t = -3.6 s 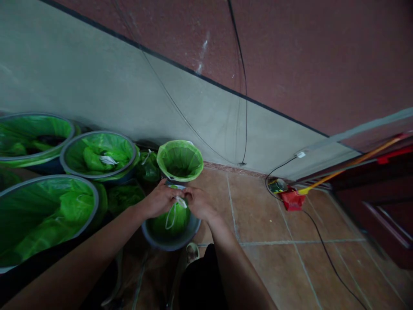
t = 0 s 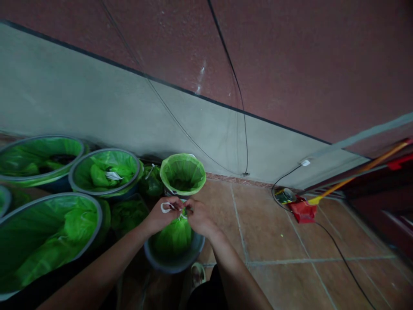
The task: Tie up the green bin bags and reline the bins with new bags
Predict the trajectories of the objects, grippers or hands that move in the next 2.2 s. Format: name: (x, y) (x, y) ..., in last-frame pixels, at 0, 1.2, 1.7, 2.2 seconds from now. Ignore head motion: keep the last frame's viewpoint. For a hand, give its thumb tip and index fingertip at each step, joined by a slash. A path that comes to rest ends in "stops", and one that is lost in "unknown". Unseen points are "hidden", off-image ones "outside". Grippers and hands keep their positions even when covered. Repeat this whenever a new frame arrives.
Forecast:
left hand: (181, 214)/(183, 212) (172, 215)/(176, 210) unknown

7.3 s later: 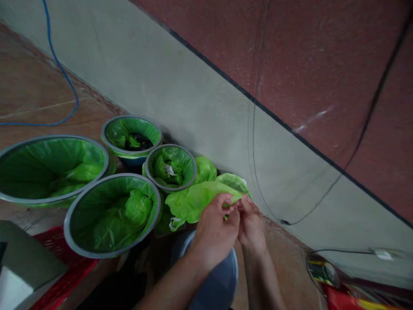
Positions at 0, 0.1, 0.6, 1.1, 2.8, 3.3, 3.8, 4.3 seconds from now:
empty green drawstring bin liner: (199, 200) (207, 197) (253, 240) (251, 250) hidden (261, 271) (296, 287) (245, 268)
crumpled bundle of spare green bags: hidden hidden hidden (202, 207) hidden hidden hidden (208, 258)
right hand: (243, 197)/(241, 202) (252, 200)/(251, 206) (301, 240)/(306, 246) (306, 259)/(305, 263) unknown

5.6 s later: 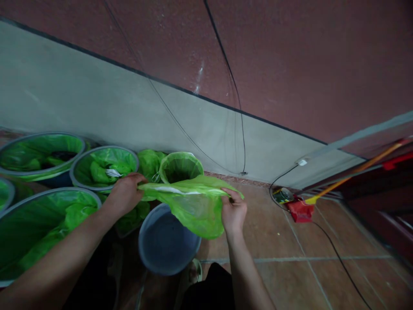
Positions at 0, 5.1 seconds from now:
empty green drawstring bin liner: (194, 202) (171, 240)
left hand: (139, 190)/(148, 184) (155, 242)/(164, 236)

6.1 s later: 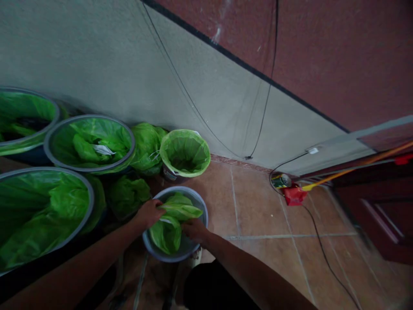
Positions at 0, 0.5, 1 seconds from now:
left hand: (165, 211)/(165, 209) (169, 219)/(171, 215) (140, 202)/(138, 200)
right hand: (178, 225)/(181, 231) (187, 208)/(186, 210) (216, 236)/(216, 231)

